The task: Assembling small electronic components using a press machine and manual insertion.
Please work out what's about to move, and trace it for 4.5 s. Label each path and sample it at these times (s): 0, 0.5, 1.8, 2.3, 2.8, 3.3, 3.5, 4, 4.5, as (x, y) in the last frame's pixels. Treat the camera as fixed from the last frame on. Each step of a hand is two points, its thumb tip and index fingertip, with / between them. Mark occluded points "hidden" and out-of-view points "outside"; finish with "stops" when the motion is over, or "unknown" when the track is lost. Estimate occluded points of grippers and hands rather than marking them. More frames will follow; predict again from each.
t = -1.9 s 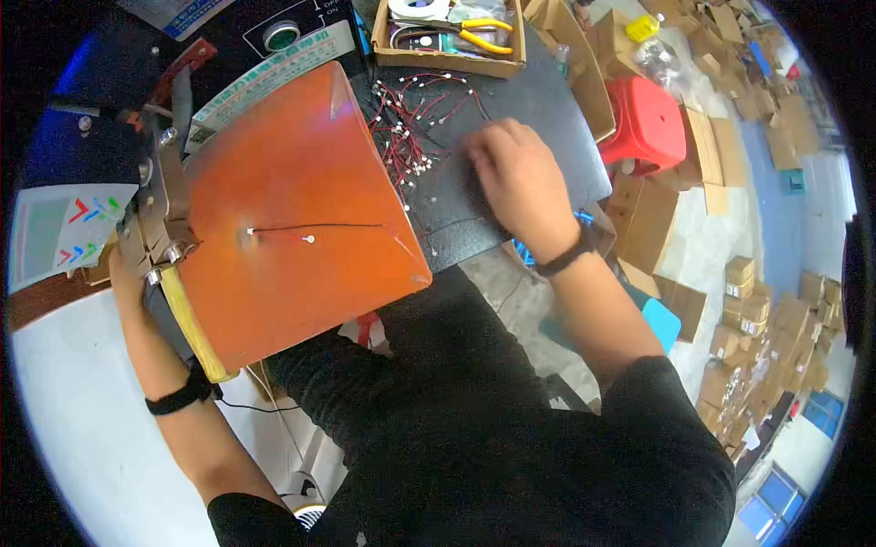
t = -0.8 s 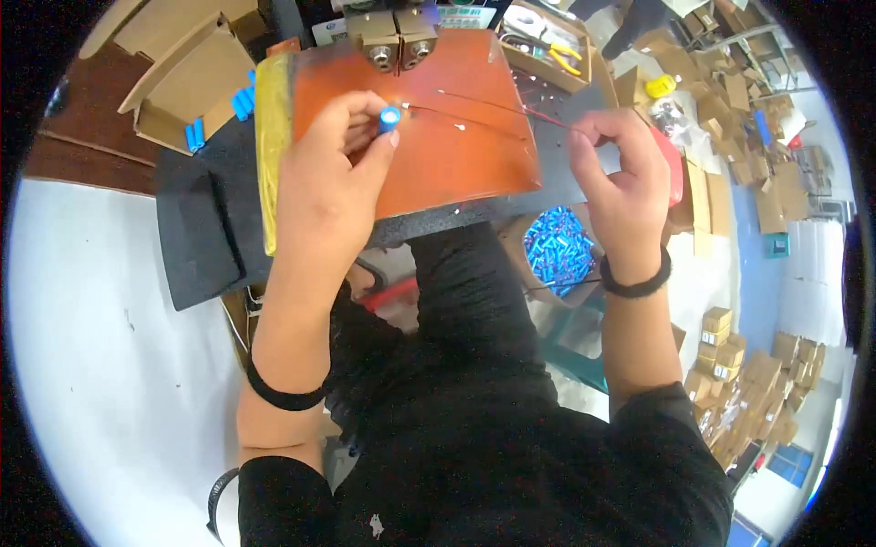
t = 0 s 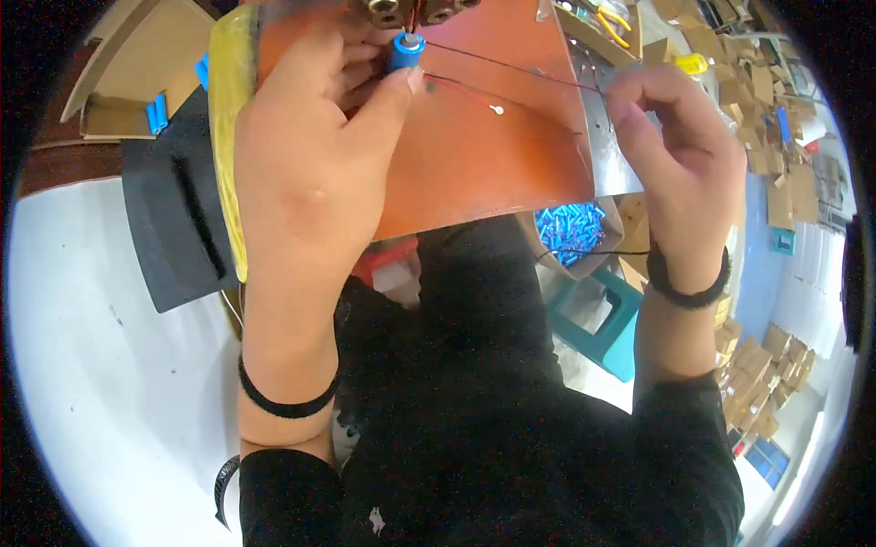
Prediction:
blue cylindrical battery cell: (405, 52) (413, 78) (406, 53) (401, 46) (582, 122) hidden hidden hidden hidden
red and black wire lead: (534, 72) (550, 64) (476, 73) (463, 66) (631, 131) hidden hidden hidden hidden
blue cylindrical battery cell: hidden hidden hidden hidden hidden hidden hidden (157, 108) (379, 297)
red and black wire lead: hidden hidden hidden hidden hidden hidden hidden (633, 103) (546, 316)
left hand: (411, 79)/(386, 30) (419, 94)/(383, 48) (409, 82)/(397, 47) (410, 78)/(389, 55) (201, 49)/(198, 56) (207, 69)/(198, 56) (194, 81)/(188, 80) (177, 127)/(162, 93) (486, 287)/(469, 233)
right hand: (623, 111)/(620, 99) (617, 94)/(625, 65) (559, 70)/(564, 37) (513, 40)/(514, 20) (658, 147)/(666, 107) (649, 191)/(655, 173) (593, 123)/(600, 115) (667, 161)/(668, 159) (645, 252)/(663, 234)

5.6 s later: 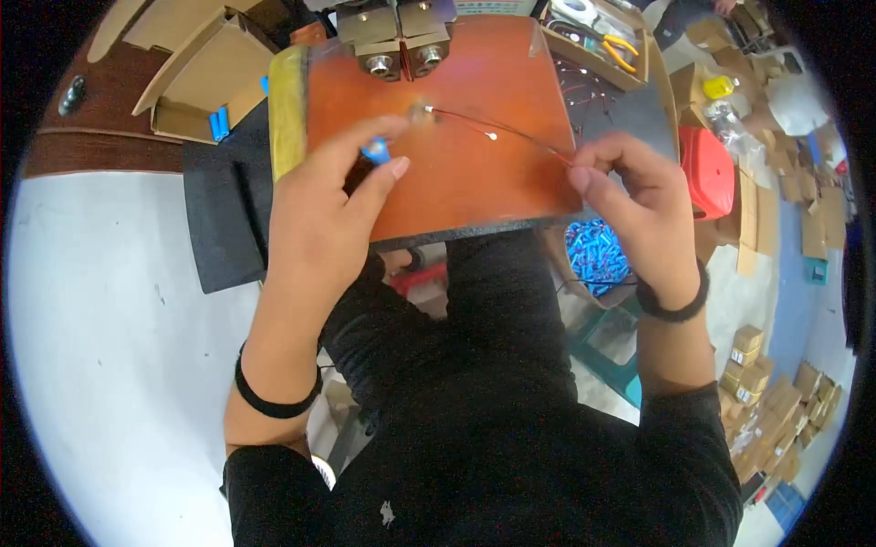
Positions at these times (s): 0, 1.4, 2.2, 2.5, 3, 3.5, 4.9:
blue cylindrical battery cell: (375, 152) (414, 93) (389, 203) (394, 260) (348, 241) (397, 115) (369, 110)
red and black wire lead: (527, 138) (504, 103) (508, 136) (531, 172) (490, 144) (456, 125) (445, 114)
left hand: (392, 175)/(386, 133) (431, 110)/(420, 88) (400, 238)/(396, 191) (399, 274)/(400, 238) (365, 258)/(355, 218) (400, 136)/(387, 103) (380, 121)/(373, 98)
right hand: (579, 174)/(582, 171) (568, 130)/(565, 120) (547, 144)/(551, 134) (553, 202)/(549, 191) (527, 270)/(522, 249) (494, 130)/(493, 113) (463, 105)/(468, 99)

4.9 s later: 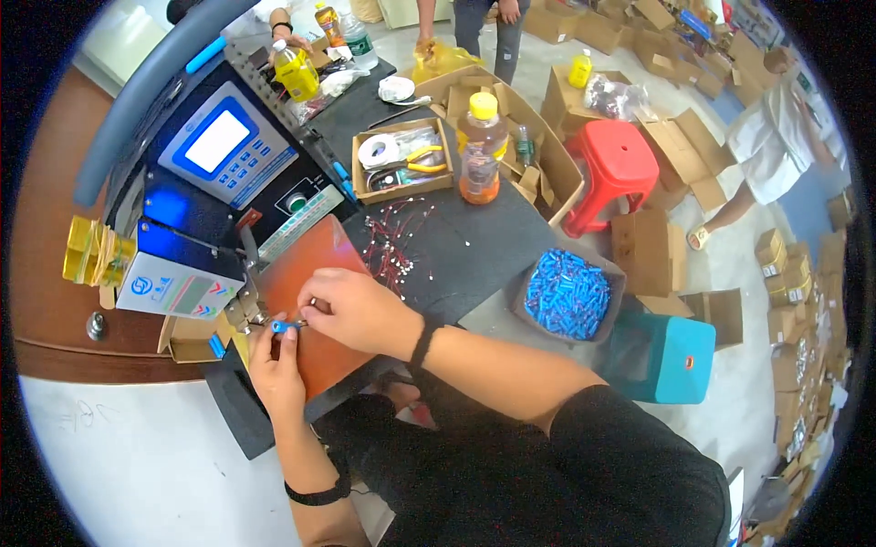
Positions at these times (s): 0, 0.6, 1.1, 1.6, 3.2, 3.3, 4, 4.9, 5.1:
blue cylindrical battery cell: (282, 327) (288, 325) (290, 326) (294, 316) (357, 315) (373, 316) hidden hidden hidden
red and black wire lead: (302, 323) (308, 322) (311, 322) (305, 305) (372, 303) (390, 302) hidden hidden hidden
blue cylindrical battery cell: hidden hidden hidden hidden hidden hidden hidden (217, 305) (197, 338)
left hand: (289, 331)/(283, 317) (296, 329)/(289, 315) (297, 332)/(291, 318) (298, 325)/(292, 317) (271, 324)/(269, 311) (239, 320)/(240, 312) (252, 287)/(251, 278) (216, 309)/(215, 307) (202, 337)/(198, 333)
right hand: (308, 313)/(312, 305) (315, 305)/(315, 298) (318, 303)/(319, 297) (322, 302)/(320, 297) (378, 300)/(376, 298) (397, 303)/(394, 300) (473, 250)/(483, 233) (482, 233)/(483, 229) (486, 235)/(487, 229)

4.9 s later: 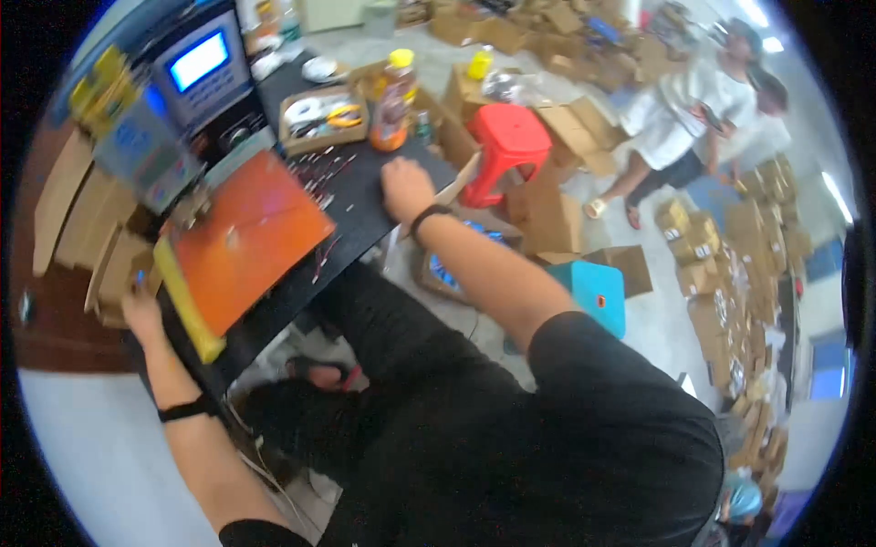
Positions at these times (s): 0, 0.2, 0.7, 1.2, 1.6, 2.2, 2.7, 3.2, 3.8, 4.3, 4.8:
blue cylindrical battery cell: (140, 278) (123, 300) (191, 294) (216, 269) (232, 242) (222, 234) (220, 233) (241, 258) (225, 236) stops
red and black wire lead: hidden hidden (356, 173) (324, 187) (289, 204) (269, 197) (268, 202) (250, 209) (242, 224) stops
left hand: (139, 281)/(138, 281) (127, 297)/(123, 298) (195, 302)/(185, 291) (220, 277)/(210, 264) (238, 250)/(225, 242) (229, 243)/(218, 235) (227, 239)/(216, 231) (242, 265)/(230, 246) (229, 250)/(221, 247) stops
right hand: (388, 182)/(389, 179) (392, 178)/(393, 173) (381, 173)/(375, 158) (378, 120)/(381, 114) (336, 183)/(333, 175) (302, 184)/(296, 175) (300, 191)/(294, 181) (269, 198)/(264, 190) (248, 199)/(250, 191) (246, 205)/(248, 195) (248, 206)/(248, 198)

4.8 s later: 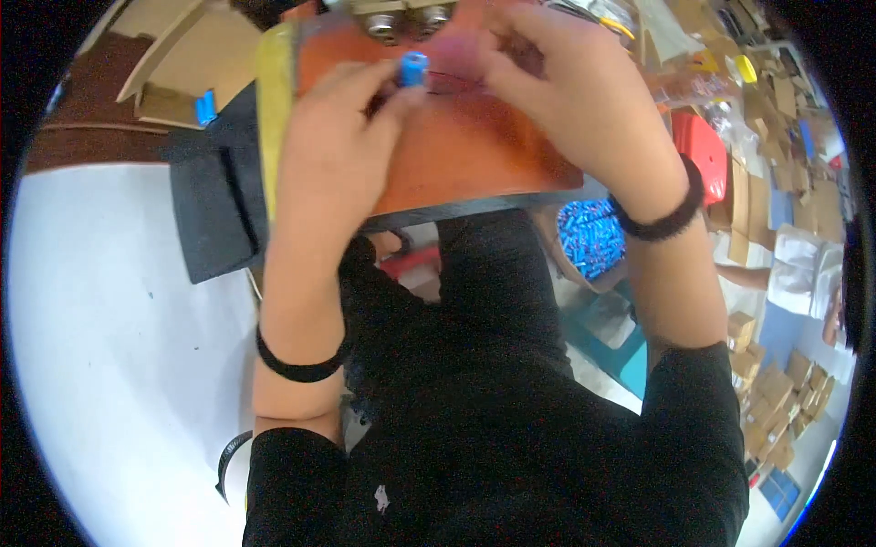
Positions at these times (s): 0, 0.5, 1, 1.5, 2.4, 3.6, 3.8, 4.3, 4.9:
blue cylindrical battery cell: (412, 70) (638, 244) hidden hidden hidden hidden hidden hidden hidden
blue cylindrical battery cell: hidden hidden hidden (184, 176) (472, 302) (403, 84) (413, 68) stops
red and black wire lead: hidden hidden hidden (620, 90) (541, 242) (538, 90) (522, 67) (511, 65) (506, 64)
left hand: (418, 97)/(397, 73) (258, 61)/(249, 61) (230, 72)/(227, 78) (184, 169)/(176, 156) (524, 301)/(515, 281) (420, 108)/(403, 74) (428, 92)/(411, 66) (434, 90)/(404, 70) (440, 81)/(405, 62)
right hand: (498, 63)/(502, 50) (675, 239)/(674, 238) (632, 177)/(638, 161) (658, 139)/(661, 132) (525, 307)/(502, 299) (601, 86)/(583, 90) (595, 86)/(588, 80) (580, 80)/(579, 71) (579, 84)/(576, 74)

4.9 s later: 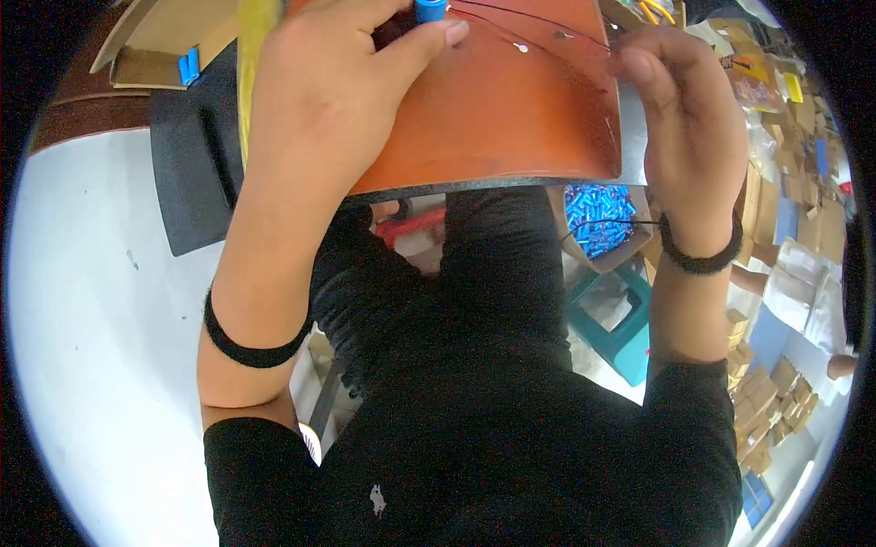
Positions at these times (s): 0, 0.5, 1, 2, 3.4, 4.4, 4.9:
blue cylindrical battery cell: (431, 10) (427, 31) (427, 33) (438, 9) hidden hidden hidden
red and black wire lead: (547, 22) (574, 40) (523, 19) outside hidden hidden hidden
blue cylindrical battery cell: hidden hidden hidden hidden (212, 42) (304, 179) hidden
red and black wire lead: (523, 40) (523, 40) (523, 40) (523, 40) (523, 40) (450, 140) (478, 472)
left hand: (467, 29)/(422, 5) (453, 60)/(414, 17) (435, 64)/(414, 38) (449, 37)/(424, 15) (209, 47)/(202, 44) (292, 162)/(301, 152) (467, 475)/(500, 446)
right hand: (634, 60)/(630, 47) (629, 57)/(634, 20) (564, 26)/outside (540, 13)/outside (636, 130)/(643, 113) (542, 151)/(503, 129) (509, 493)/(538, 483)

